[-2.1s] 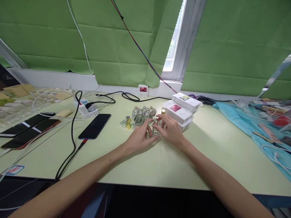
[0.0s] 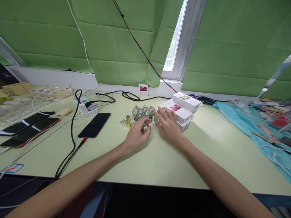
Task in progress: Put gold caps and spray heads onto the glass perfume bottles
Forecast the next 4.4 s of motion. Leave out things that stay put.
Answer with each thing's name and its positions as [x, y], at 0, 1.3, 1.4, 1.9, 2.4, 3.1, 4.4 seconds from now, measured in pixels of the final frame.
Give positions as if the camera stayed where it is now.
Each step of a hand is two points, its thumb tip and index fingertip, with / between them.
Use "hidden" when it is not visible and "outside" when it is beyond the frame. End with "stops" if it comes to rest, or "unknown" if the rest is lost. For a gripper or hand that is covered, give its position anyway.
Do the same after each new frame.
clear glass perfume bottle: hidden [144, 120] [144, 120] [144, 120] [146, 120] [148, 123] [152, 127]
left hand: [149, 127]/[151, 123] [146, 124]/[145, 117] [146, 124]/[145, 117] [146, 123]/[145, 117] [146, 124]/[146, 118] [146, 128]/[147, 119] [144, 130]/[147, 126]
right hand: [159, 122]/[153, 113] [157, 123]/[152, 117] [154, 126]/[149, 123] [152, 130]/[149, 130] [153, 130]/[148, 129] [155, 126]/[152, 118] [152, 129]/[151, 121]

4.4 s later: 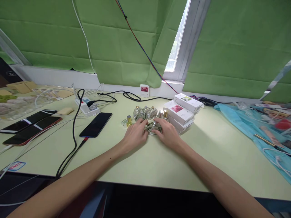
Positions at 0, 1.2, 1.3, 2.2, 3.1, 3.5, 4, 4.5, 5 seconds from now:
left hand: [145, 130]/[148, 127] [141, 127]/[141, 128] [141, 127]/[140, 129] [141, 129]/[141, 129] [143, 129]/[143, 130] [143, 129]/[143, 128] [143, 129]/[143, 128] [143, 129]/[144, 126] [143, 128]/[145, 129]

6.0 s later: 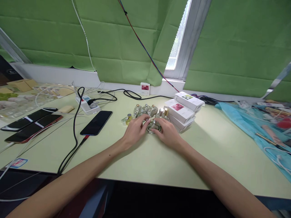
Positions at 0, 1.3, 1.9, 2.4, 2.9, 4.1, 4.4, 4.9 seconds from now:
left hand: [149, 121]/[150, 120] [151, 121]/[152, 122] [152, 120]/[152, 121] [152, 120]/[153, 120] [153, 121]/[155, 122] [154, 122]/[158, 121] stops

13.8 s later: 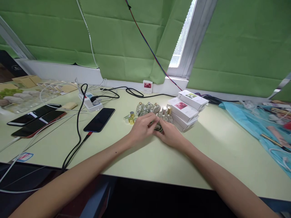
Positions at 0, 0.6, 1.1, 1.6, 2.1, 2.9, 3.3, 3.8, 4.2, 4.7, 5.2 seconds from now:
left hand: [157, 120]/[156, 126] [157, 120]/[156, 125] [157, 120]/[156, 125] [157, 121]/[156, 125] [157, 121]/[156, 125] [158, 120]/[156, 124] [158, 120]/[156, 124] [158, 120]/[158, 118] [157, 120]/[158, 119] [158, 122]/[158, 117] [143, 108]/[142, 110]

